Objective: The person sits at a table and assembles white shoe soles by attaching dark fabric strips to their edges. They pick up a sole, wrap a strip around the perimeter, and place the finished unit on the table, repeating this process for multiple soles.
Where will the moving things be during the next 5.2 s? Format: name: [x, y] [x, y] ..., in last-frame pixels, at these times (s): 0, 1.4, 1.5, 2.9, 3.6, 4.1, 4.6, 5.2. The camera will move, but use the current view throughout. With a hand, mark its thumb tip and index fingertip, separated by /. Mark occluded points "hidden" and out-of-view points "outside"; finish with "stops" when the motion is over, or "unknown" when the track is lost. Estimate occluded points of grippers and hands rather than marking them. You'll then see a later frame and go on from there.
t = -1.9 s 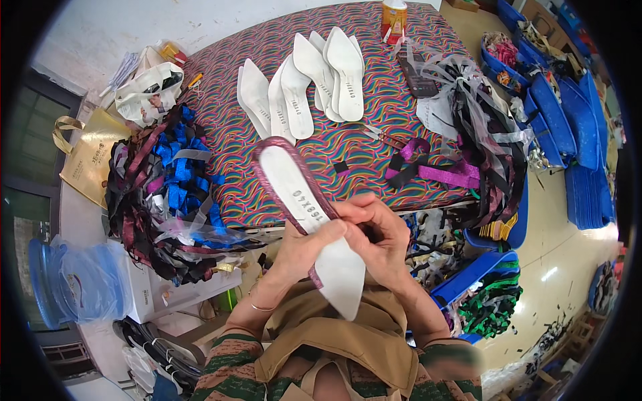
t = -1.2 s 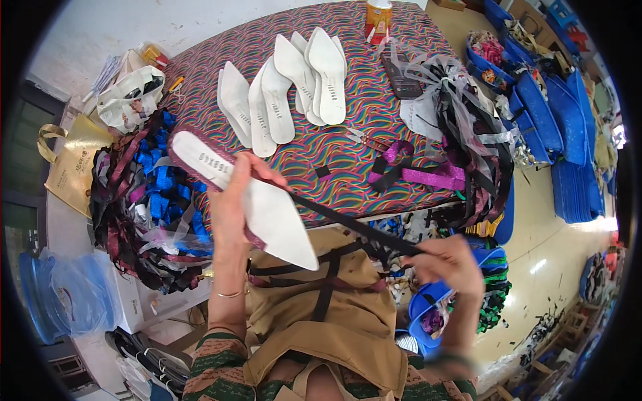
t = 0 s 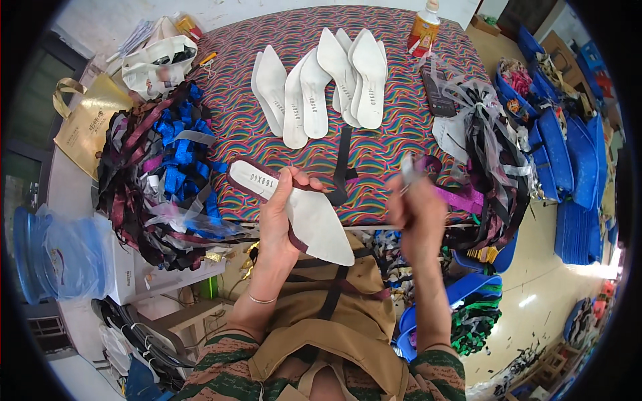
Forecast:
white pointed sole with maroon trim: [296, 208] [295, 222] [295, 221] [307, 219] [342, 254] [351, 259] [336, 248] [294, 251]
small thread snips: [407, 172] [345, 226] [345, 226] [378, 234] [393, 204] [402, 212] [377, 222] [386, 183]
maroon and black fabric strip: [341, 175] [332, 183] [333, 181] [332, 201] stops
left hand: [287, 172]/[294, 173] [277, 184]/[292, 189] [284, 187]/[297, 189] [347, 222]/[342, 202] [357, 270]/[360, 256] [357, 273]/[358, 262] [358, 263]/[363, 237] [303, 249]/[307, 225]
right hand: [415, 183]/[395, 186] [353, 236]/[341, 229] [352, 236]/[341, 229] [347, 243]/[355, 242] [370, 205]/[369, 208] [370, 214]/[374, 214] [347, 237]/[350, 210] [366, 185]/[351, 187]

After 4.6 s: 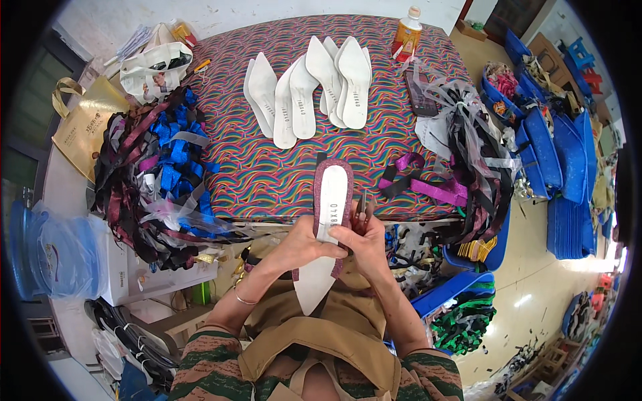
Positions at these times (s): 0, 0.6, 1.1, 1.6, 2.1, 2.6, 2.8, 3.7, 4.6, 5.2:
white pointed sole with maroon trim: [324, 239] [287, 239] [259, 169] [234, 173] [230, 169] stops
small thread snips: [362, 213] [368, 172] [350, 210] [280, 243] [334, 236] [444, 266] [416, 268] [376, 212] [384, 115] [327, 114]
long maroon and black fabric strip: [292, 268] [292, 268] [292, 268] [269, 262] [292, 253] [321, 243] [337, 249] [328, 219] [352, 168] [338, 155]
left hand: [346, 252]/[349, 228] [292, 239]/[295, 216] [247, 180]/[246, 166] [230, 189]/[217, 171] [273, 239]/[303, 247] [227, 202]/[246, 186] [278, 200]/[294, 188] [321, 220]/[315, 201] [306, 103]/[308, 99] [312, 99]/[288, 78]
right hand: [334, 228]/[336, 203] [349, 175]/[336, 178] [319, 206]/[320, 195] [270, 259]/[271, 252] [312, 259]/[312, 254] [424, 277]/[427, 275] [407, 274]/[407, 273] [338, 221]/[337, 213] [367, 114]/[365, 113] [337, 115]/[336, 112]

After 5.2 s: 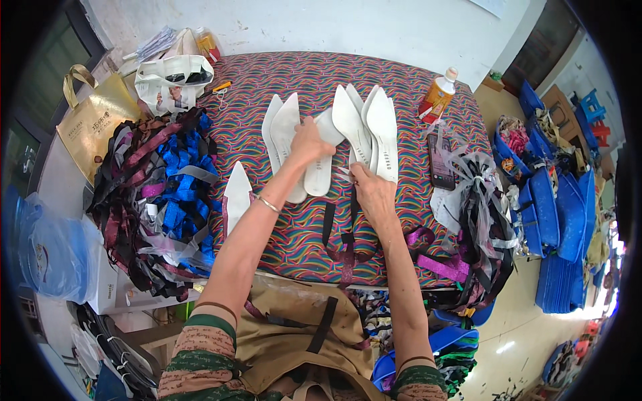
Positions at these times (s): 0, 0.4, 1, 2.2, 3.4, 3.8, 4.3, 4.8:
white pointed sole: [321, 153] [308, 151] [319, 259] [321, 296] [328, 290] [341, 274] [340, 277] [346, 290]
small thread snips: [347, 174] [357, 166] [427, 271] [387, 294] [358, 306] [373, 293] [361, 311] [398, 299]
long maroon and black fabric strip: [352, 221] [354, 220] [380, 282] [364, 278] [353, 289] [367, 268] [365, 277] [365, 296]
left hand: [333, 152]/[311, 123] [312, 148]/[301, 124] [329, 262]/[332, 243] [331, 297]/[335, 280] [342, 286]/[347, 260] [345, 276]/[354, 258] [344, 281]/[358, 288] [361, 311]/[369, 299]
right hand: [358, 178]/[357, 175] [362, 170]/[363, 165] [389, 269]/[380, 261] [363, 286]/[362, 275] [341, 297]/[342, 304] [352, 287]/[358, 301] [363, 302]/[367, 295] [367, 293]/[372, 293]

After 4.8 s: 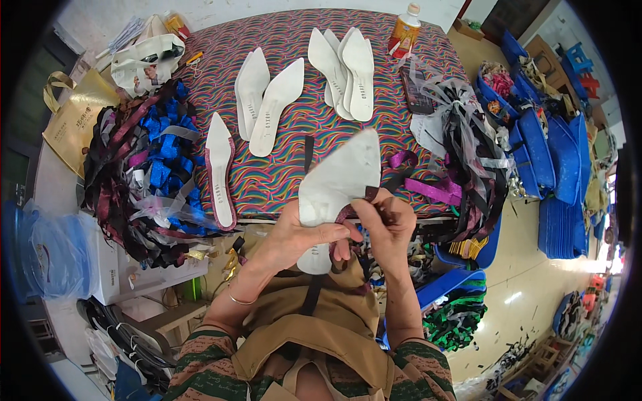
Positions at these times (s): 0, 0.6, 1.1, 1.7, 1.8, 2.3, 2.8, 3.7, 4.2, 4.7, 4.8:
white pointed sole: [328, 206] [261, 169] [265, 196] [260, 224] [263, 225] [301, 243] [303, 224] [239, 165] [280, 180] [282, 190] [283, 190]
small thread snips: [385, 211] [348, 268] [366, 250] [388, 226] [389, 225] [336, 260] [350, 253] [364, 197] [371, 167] [326, 185] [333, 185]
long maroon and black fabric strip: [349, 211] [324, 225] [350, 214] [348, 218] [350, 213] [337, 206] [325, 226] [386, 177] [390, 146] [387, 155] [407, 151]
left hand: [348, 226]/[355, 214] [272, 159]/[289, 161] [307, 208]/[322, 206] [311, 248]/[292, 231] [314, 242]/[298, 228] [327, 204]/[335, 204] [301, 153]/[314, 166] [220, 131]/[233, 130] [264, 150]/[274, 150] [260, 161]/[276, 158] [261, 162]/[278, 158]
right hand: [351, 207]/[356, 206] [346, 259]/[339, 246] [359, 231]/[357, 224] [395, 223]/[381, 207] [400, 217]/[387, 200] [335, 249]/[334, 217] [332, 236]/[326, 219] [516, 202]/[516, 210] [379, 171]/[369, 172] [333, 200]/[323, 194] [339, 198]/[330, 194]

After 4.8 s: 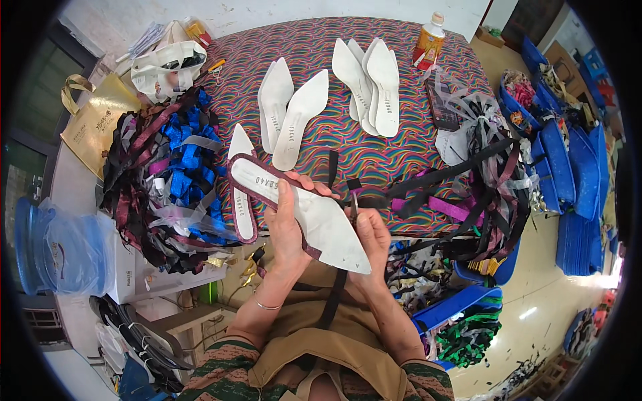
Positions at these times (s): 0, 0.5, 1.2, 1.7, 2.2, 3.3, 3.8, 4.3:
white pointed sole: [304, 209] [304, 219] [329, 231] [333, 236] [338, 260] [234, 180] stops
small thread snips: [355, 206] [380, 245] [373, 201] [394, 206] hidden [375, 207] [501, 292] [405, 149]
long maroon and black fabric strip: [426, 180] [426, 180] [426, 180] [426, 180] [426, 180] [420, 178] [425, 235] [365, 168]
left hand: [283, 181]/[300, 177] [313, 204]/[319, 200] [334, 210]/[346, 221] [351, 225]/[350, 230] [363, 260]/[352, 251] [316, 201]/[322, 204] [333, 183]/[319, 173] [305, 113]/[292, 97]
right hand: [361, 219]/[352, 214] [355, 234]/[360, 231] [344, 210]/[350, 208] [374, 216]/[366, 218] [365, 202]/[366, 205] [358, 206]/[361, 201] [470, 314]/[464, 311] [381, 148]/[373, 140]

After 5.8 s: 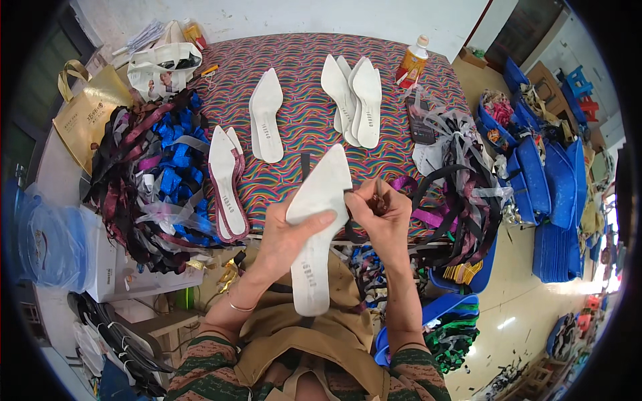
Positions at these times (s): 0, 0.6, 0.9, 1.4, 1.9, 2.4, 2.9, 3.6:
white pointed sole: [316, 229] [319, 220] [332, 197] [327, 205] [279, 176] [263, 193] [260, 197] [269, 252]
small thread snips: [378, 200] [355, 247] [365, 216] [385, 223] [341, 248] [335, 262] [361, 255] [413, 244]
long maroon and black fabric strip: [350, 209] [340, 222] [355, 193] [355, 209] [327, 226] [325, 230] [341, 231] [361, 242]
left hand: [332, 217]/[332, 199] [330, 205]/[337, 197] [330, 207]/[341, 194] [333, 215]/[344, 218] [307, 190]/[312, 186] [261, 166]/[274, 176] [316, 219]/[319, 211] [316, 271]/[306, 262]
right hand: [352, 198]/[352, 202] [337, 247]/[335, 239] [345, 209]/[343, 208] [356, 222]/[358, 212] [342, 249]/[339, 234] [333, 257]/[331, 243] [342, 244]/[342, 236] [410, 246]/[399, 229]

